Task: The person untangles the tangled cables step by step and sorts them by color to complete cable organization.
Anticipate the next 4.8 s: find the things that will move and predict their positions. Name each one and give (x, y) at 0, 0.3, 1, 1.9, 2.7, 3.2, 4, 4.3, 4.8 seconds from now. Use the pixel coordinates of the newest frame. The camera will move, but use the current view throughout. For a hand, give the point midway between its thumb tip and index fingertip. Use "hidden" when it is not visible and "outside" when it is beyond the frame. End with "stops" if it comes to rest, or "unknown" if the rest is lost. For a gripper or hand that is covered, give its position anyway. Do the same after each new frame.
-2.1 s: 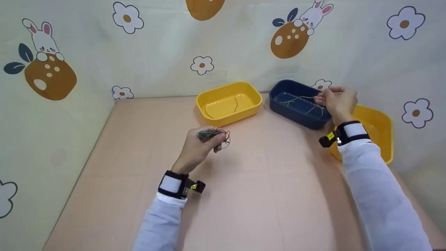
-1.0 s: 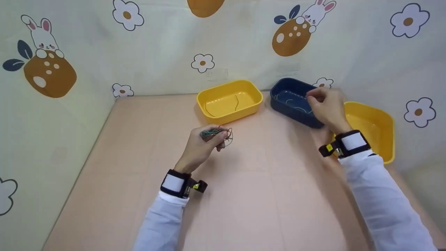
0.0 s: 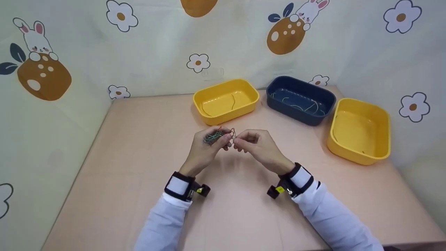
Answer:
tangled bundle of cables: (217, 137) (218, 137) (206, 131) (196, 128) (197, 128) (198, 129) stops
green cable: (233, 139) (235, 139) (234, 141) (250, 120) (284, 99) (326, 96) (350, 120) (347, 123) (348, 132)
left hand: (229, 136) (229, 137) (219, 130) (208, 125) (209, 127) (211, 127) stops
right hand: (231, 144) (233, 145) (246, 134) (284, 107) (306, 103) (340, 116) (363, 126) (362, 127) (354, 142)

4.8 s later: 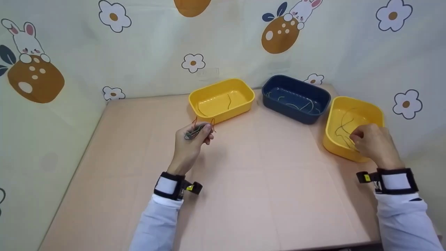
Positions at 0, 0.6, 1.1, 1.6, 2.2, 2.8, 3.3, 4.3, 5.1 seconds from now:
tangled bundle of cables: (196, 130) (206, 135) (213, 140) (210, 141) (201, 137) (189, 132) (179, 130) (185, 129) (197, 134)
red cable: hidden (222, 131) (230, 137) (230, 134) (227, 132) (222, 129) (226, 128) (235, 86) (217, 103)
left hand: (209, 129) (218, 134) (226, 140) (224, 140) (216, 136) (204, 130) (195, 127) (199, 126) (210, 132)
right hand: (349, 140) (296, 126) (234, 135) (236, 134) (241, 132) (249, 136) (257, 135) (255, 91) (230, 103)

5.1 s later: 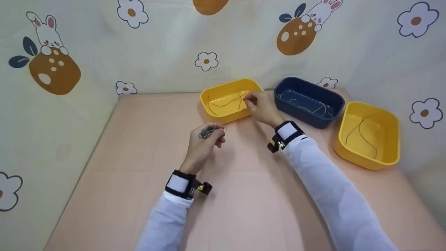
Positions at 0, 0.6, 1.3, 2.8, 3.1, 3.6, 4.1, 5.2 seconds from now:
tangled bundle of cables: (208, 132) (218, 136) (223, 140) (195, 129) (191, 129) (192, 128) (194, 129) (215, 136)
green cable: hidden (233, 128) (241, 130) (238, 129) (238, 129) (281, 111) (364, 100) (357, 124)
left hand: (221, 131) (228, 135) (234, 142) (210, 123) (206, 121) (206, 122) (209, 124) (230, 135)
right hand: (242, 104) (234, 135) (246, 134) (260, 141) (262, 142) (295, 122) (374, 114) (304, 125)

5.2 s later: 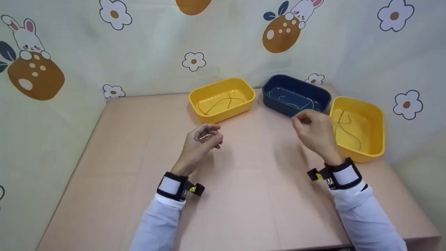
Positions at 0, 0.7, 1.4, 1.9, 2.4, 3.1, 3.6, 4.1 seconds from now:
tangled bundle of cables: (204, 135) (217, 142) (214, 139) (214, 141) (216, 142) hidden hidden hidden
red cable: hidden (221, 143) (232, 137) (234, 133) (237, 131) (240, 127) (243, 123) (238, 119)
left hand: (219, 134) (220, 133) (224, 140) (226, 143) (227, 147) (224, 148) (220, 144) (218, 145)
right hand: (291, 121) (221, 149) (235, 133) (242, 124) (250, 118) (259, 112) (271, 104) (263, 98)

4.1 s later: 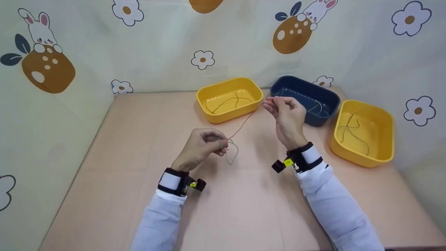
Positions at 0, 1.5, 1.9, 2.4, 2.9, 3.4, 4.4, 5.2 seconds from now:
red cable: (247, 119) (228, 94) (221, 104) stops
green cable: (234, 146) (227, 131) (227, 131) (223, 133) (231, 126) (237, 133) (282, 131) (384, 108)
left hand: (225, 145) (217, 133) (217, 133) (215, 129) (211, 125) (206, 122) (243, 128) (286, 134)
right hand: (272, 98) (249, 93) (247, 96) (229, 128) (237, 132) (253, 143) (305, 152) (375, 134)

